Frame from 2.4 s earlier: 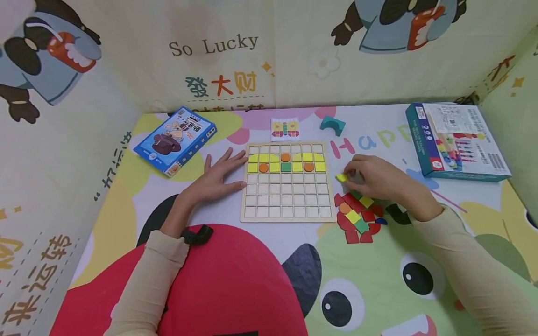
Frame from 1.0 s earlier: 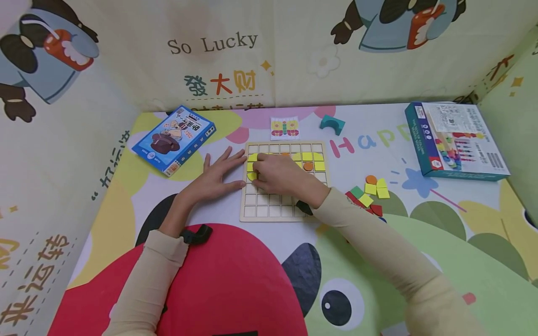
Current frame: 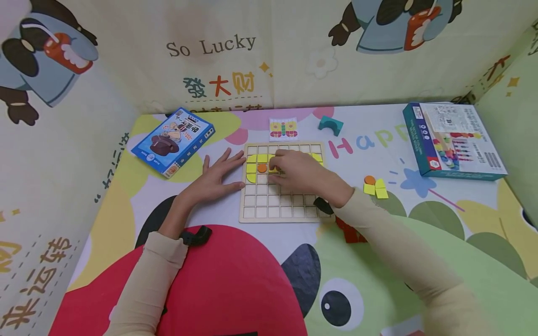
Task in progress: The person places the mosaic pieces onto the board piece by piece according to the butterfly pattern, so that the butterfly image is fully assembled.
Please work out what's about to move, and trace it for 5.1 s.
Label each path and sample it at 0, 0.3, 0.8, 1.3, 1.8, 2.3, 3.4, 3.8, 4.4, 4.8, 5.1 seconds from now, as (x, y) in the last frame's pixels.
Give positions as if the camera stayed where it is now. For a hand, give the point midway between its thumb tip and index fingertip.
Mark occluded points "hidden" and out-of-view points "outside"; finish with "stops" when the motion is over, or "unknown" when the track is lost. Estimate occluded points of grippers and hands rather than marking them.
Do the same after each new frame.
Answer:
yellow square tile: (369, 189) (369, 189) (369, 189) (369, 188) (369, 188) (328, 179) (261, 177) stops
right hand: (269, 178) (313, 176) (366, 187) (374, 194) (372, 192) (333, 185) (263, 180) (266, 178) (340, 182) (367, 202) (368, 205)

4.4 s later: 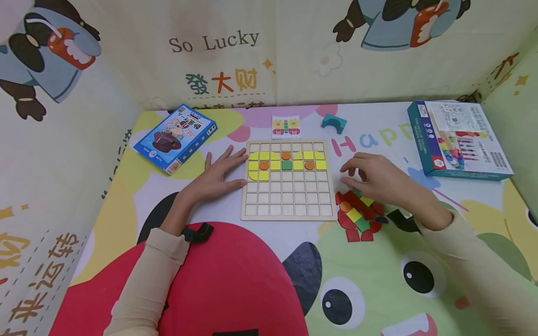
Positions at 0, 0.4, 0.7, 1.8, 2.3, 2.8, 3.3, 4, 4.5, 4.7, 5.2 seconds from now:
yellow square tile: (367, 201) (367, 201) (367, 197) (339, 182) (282, 172) (275, 175) stops
right hand: (342, 181) (370, 202) (370, 204) (343, 189) (284, 177) (276, 179) (291, 180) (353, 209) (367, 232) stops

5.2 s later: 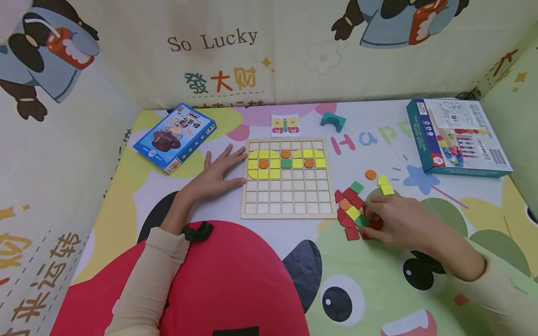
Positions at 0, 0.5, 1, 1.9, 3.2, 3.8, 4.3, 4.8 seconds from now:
green square tile: (361, 220) (363, 219) (355, 204) (286, 173) stops
right hand: (367, 233) (366, 232) (358, 214) (288, 176) (341, 177) (361, 215) (360, 224) (360, 222)

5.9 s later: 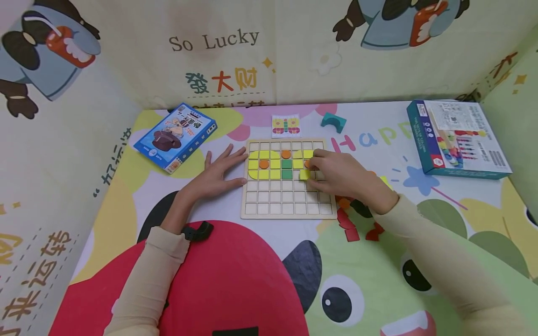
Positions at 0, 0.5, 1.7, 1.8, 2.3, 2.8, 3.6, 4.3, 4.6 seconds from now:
yellow square tile: (388, 190) (388, 190) (388, 190) (387, 190) (388, 190) (386, 188) (316, 173) (310, 174) (310, 174)
right hand: (310, 179) (303, 179) (390, 184) (391, 189) (394, 195) (393, 195) (322, 178) (312, 179) (323, 173)

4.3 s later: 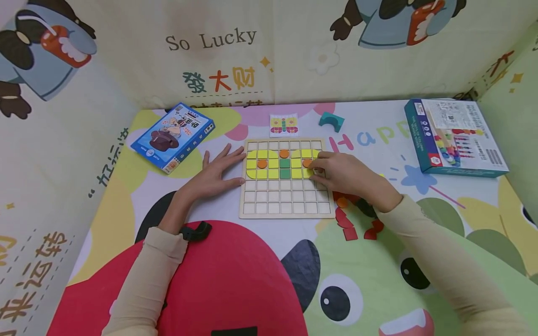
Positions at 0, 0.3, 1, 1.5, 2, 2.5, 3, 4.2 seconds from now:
yellow quarter-circle tile: hidden hidden (380, 179) (378, 180) (379, 181) (376, 184) (373, 186) (322, 172)
right hand: (310, 178) (321, 173) (380, 180) (384, 187) (382, 187) (379, 189) (376, 192) (323, 179)

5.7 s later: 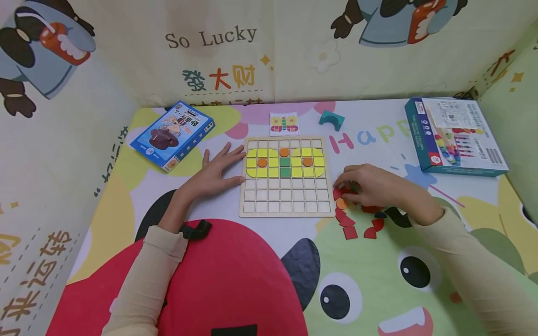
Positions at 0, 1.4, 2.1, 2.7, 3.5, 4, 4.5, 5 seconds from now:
red quarter-circle tile: (337, 192) (254, 184) stops
right hand: (340, 197) (258, 186) (252, 187) (250, 188) (279, 181) (343, 187) (347, 194) (342, 191)

